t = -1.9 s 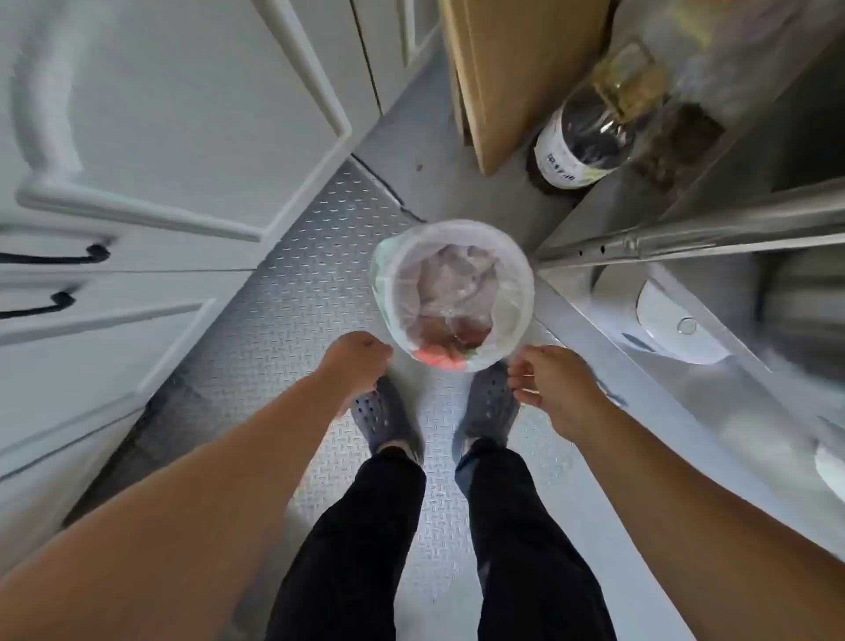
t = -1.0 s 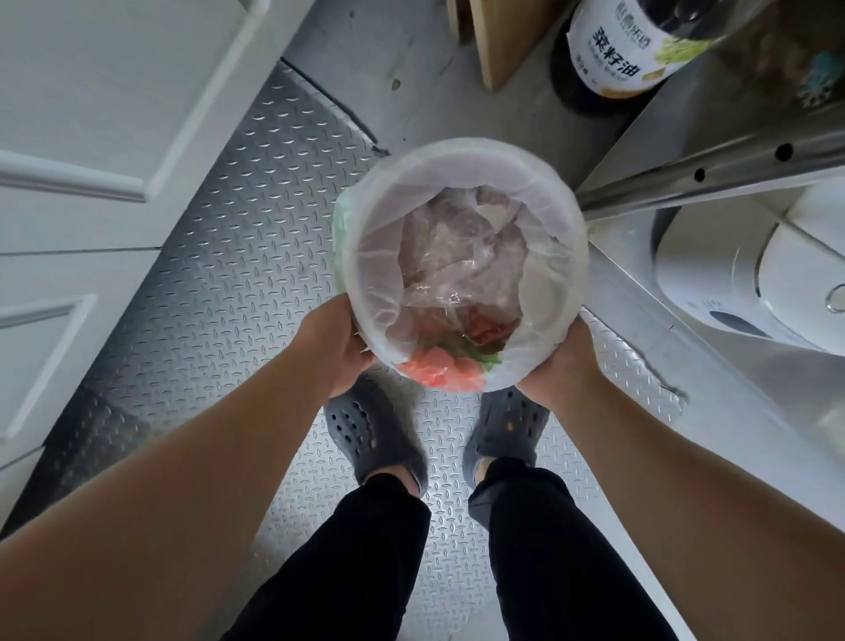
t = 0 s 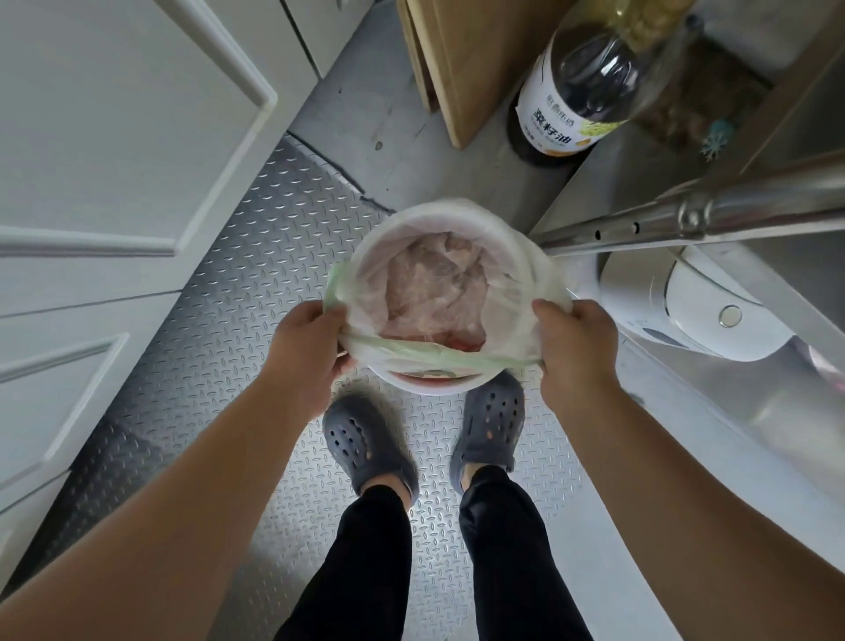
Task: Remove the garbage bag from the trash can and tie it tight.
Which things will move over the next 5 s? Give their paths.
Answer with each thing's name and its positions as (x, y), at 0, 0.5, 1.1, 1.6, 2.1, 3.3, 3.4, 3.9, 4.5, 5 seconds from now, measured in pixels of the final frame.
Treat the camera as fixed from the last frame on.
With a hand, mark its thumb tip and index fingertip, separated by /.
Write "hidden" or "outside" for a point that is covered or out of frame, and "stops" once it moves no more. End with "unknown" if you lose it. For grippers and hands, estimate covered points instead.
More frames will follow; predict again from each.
white and green plastic garbage bag: (442, 291) (436, 282) (439, 275) (445, 274) (427, 309) (419, 312) (418, 318) (424, 323) (424, 312) (418, 324)
left hand: (339, 312)/(348, 312) (357, 197)/(343, 231) (353, 223)/(355, 226) (321, 193)/(326, 214) (252, 223)/(261, 243) (331, 248)/(336, 245) (367, 252)/(358, 262) (440, 266)/(435, 260) (415, 256)/(402, 253) (431, 216)/(426, 215)
right hand: (536, 305)/(542, 315) (523, 267)/(523, 272) (539, 270)/(543, 270) (556, 287)/(562, 301) (586, 368)/(586, 351) (514, 331)/(534, 346) (488, 321)/(502, 337) (434, 275)/(426, 240) (474, 238)/(456, 246) (384, 298)/(382, 281)

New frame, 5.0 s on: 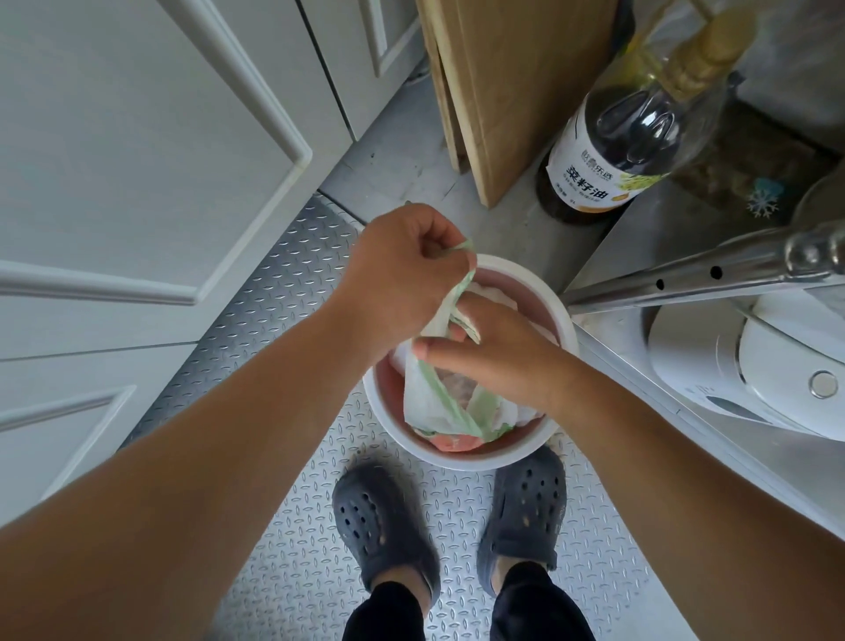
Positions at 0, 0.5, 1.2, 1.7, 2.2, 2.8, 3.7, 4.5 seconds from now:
white and green plastic garbage bag: (456, 381) (475, 371) (482, 370) (473, 367) (459, 368) (470, 357) (466, 347) (467, 467)
left hand: (469, 259)/(463, 256) (502, 331)/(455, 234) (475, 321)/(482, 317) (466, 295)/(487, 327) (469, 325)/(468, 321) (384, 295)/(390, 302) (472, 335)/(473, 332) outside
right hand: (413, 350)/(410, 330) (464, 279)/(450, 292) (473, 310)/(476, 331) (480, 319)/(502, 317) (489, 347)/(496, 333) (524, 417)/(562, 435) (471, 345)/(457, 353) (492, 511)/(545, 540)

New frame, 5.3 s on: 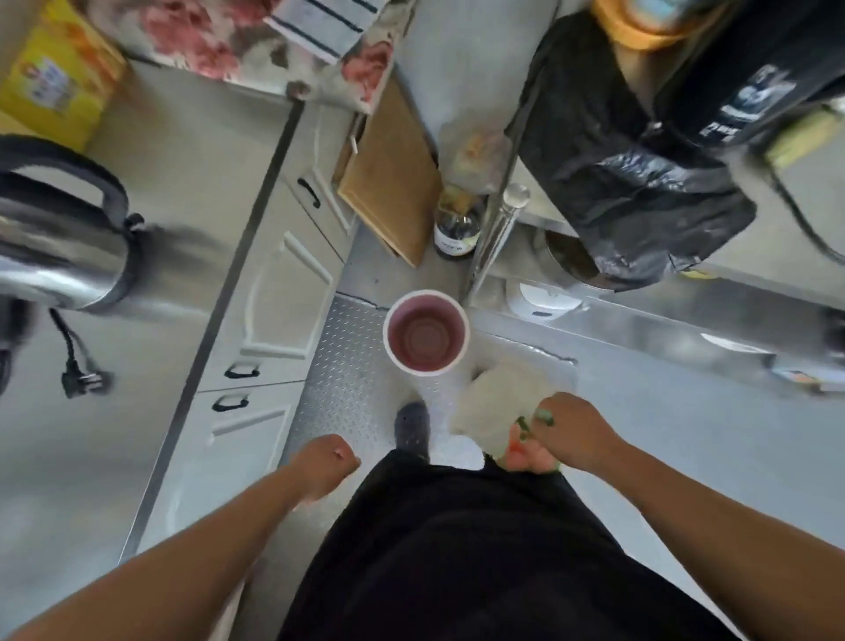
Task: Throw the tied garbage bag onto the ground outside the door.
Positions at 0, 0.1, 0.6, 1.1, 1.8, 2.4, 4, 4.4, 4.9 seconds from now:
white and green plastic garbage bag: (506, 416) (516, 426) (619, 565) outside outside outside outside outside outside
left hand: (356, 461)/(347, 468) (333, 450)/(324, 456) (449, 436)/(436, 441) (682, 571)/(669, 574) (832, 544)/outside outside outside outside outside
right hand: (536, 425)/(548, 443) (560, 438)/(563, 455) (651, 623)/(634, 607) outside outside outside outside outside outside

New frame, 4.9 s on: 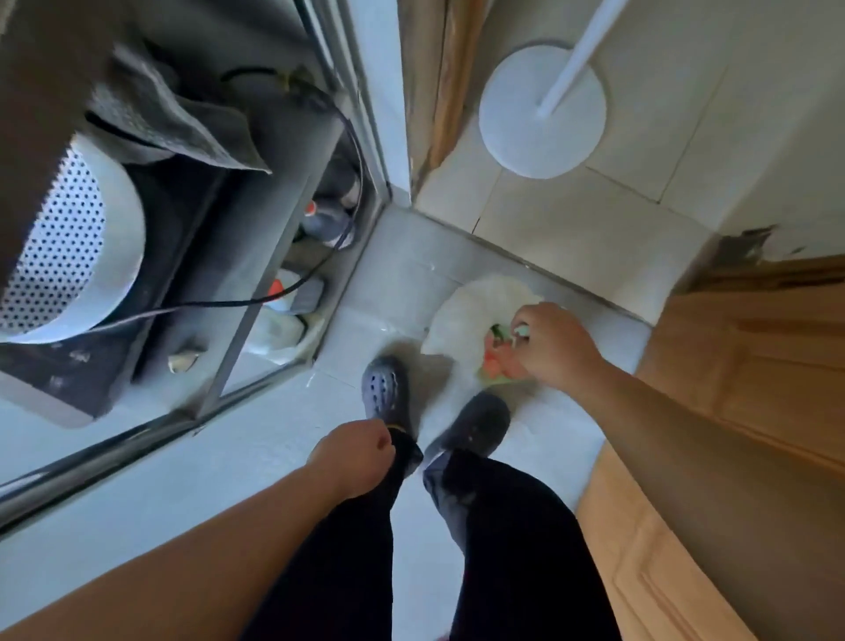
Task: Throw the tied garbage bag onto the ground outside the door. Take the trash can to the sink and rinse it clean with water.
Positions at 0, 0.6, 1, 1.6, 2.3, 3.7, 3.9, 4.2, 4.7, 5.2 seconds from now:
white and green plastic garbage bag: (483, 330) (401, 231) (401, 233) (416, 245) (416, 245) hidden hidden hidden hidden hidden
left hand: (386, 443)/(383, 452) (376, 393)/(368, 403) (368, 391)/(365, 401) (348, 471)/(352, 487) outside outside outside outside outside outside
right hand: (507, 345)/(512, 343) (416, 242)/(418, 225) (408, 260)/(413, 232) (444, 352)/(444, 346) outside outside outside outside outside outside

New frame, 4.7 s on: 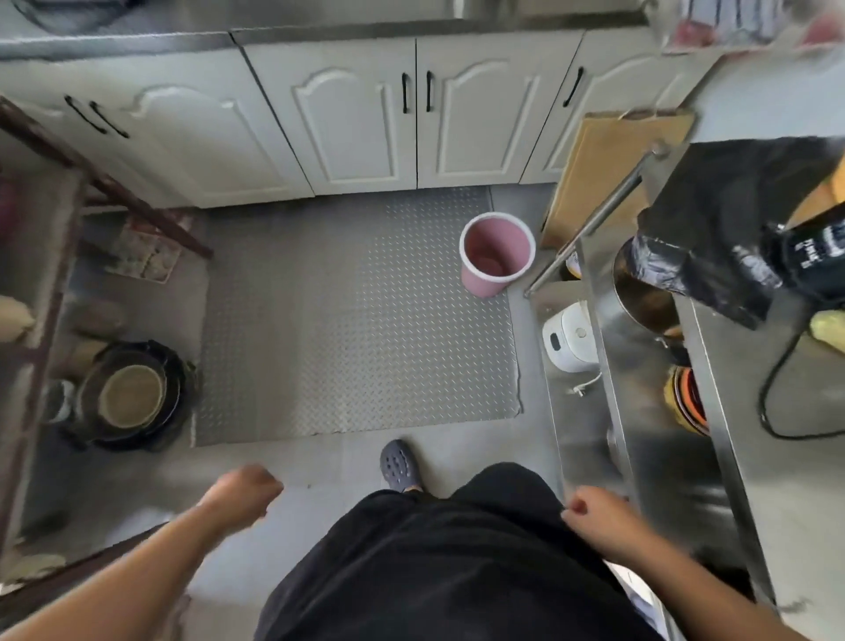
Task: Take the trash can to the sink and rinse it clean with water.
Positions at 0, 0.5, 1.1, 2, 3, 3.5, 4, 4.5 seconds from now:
pink trash can with white rim: (496, 251) (496, 251) (496, 251) (495, 239) (483, 143) (382, 163) (258, 351) (169, 498)
left hand: (272, 489)/(270, 503) (401, 298)/(402, 304) (442, 277)/(436, 282) (431, 256)/(425, 266) (354, 189)/(362, 202) (380, 337)/(389, 340) (474, 561)/(482, 562) outside
right hand: (565, 518)/(576, 531) (560, 345)/(560, 353) (509, 259)/(511, 264) (509, 263)/(513, 264) (529, 130)/(523, 136) (414, 117)/(405, 125) (275, 298)/(266, 306) (168, 457)/(166, 460)

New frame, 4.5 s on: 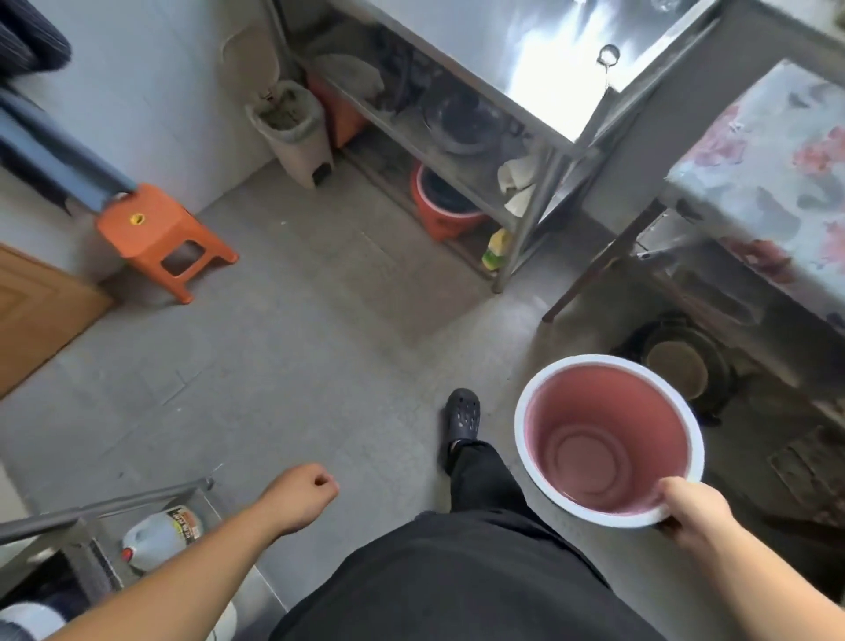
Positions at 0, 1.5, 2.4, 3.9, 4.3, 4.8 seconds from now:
pink trash can with white rim: (609, 440) (364, 134) outside outside outside outside
left hand: (332, 486)/(327, 499) (209, 136)/(210, 139) (218, 8)/outside outside outside outside
right hand: (657, 501)/(651, 487) (387, 127)/(385, 127) outside outside outside outside

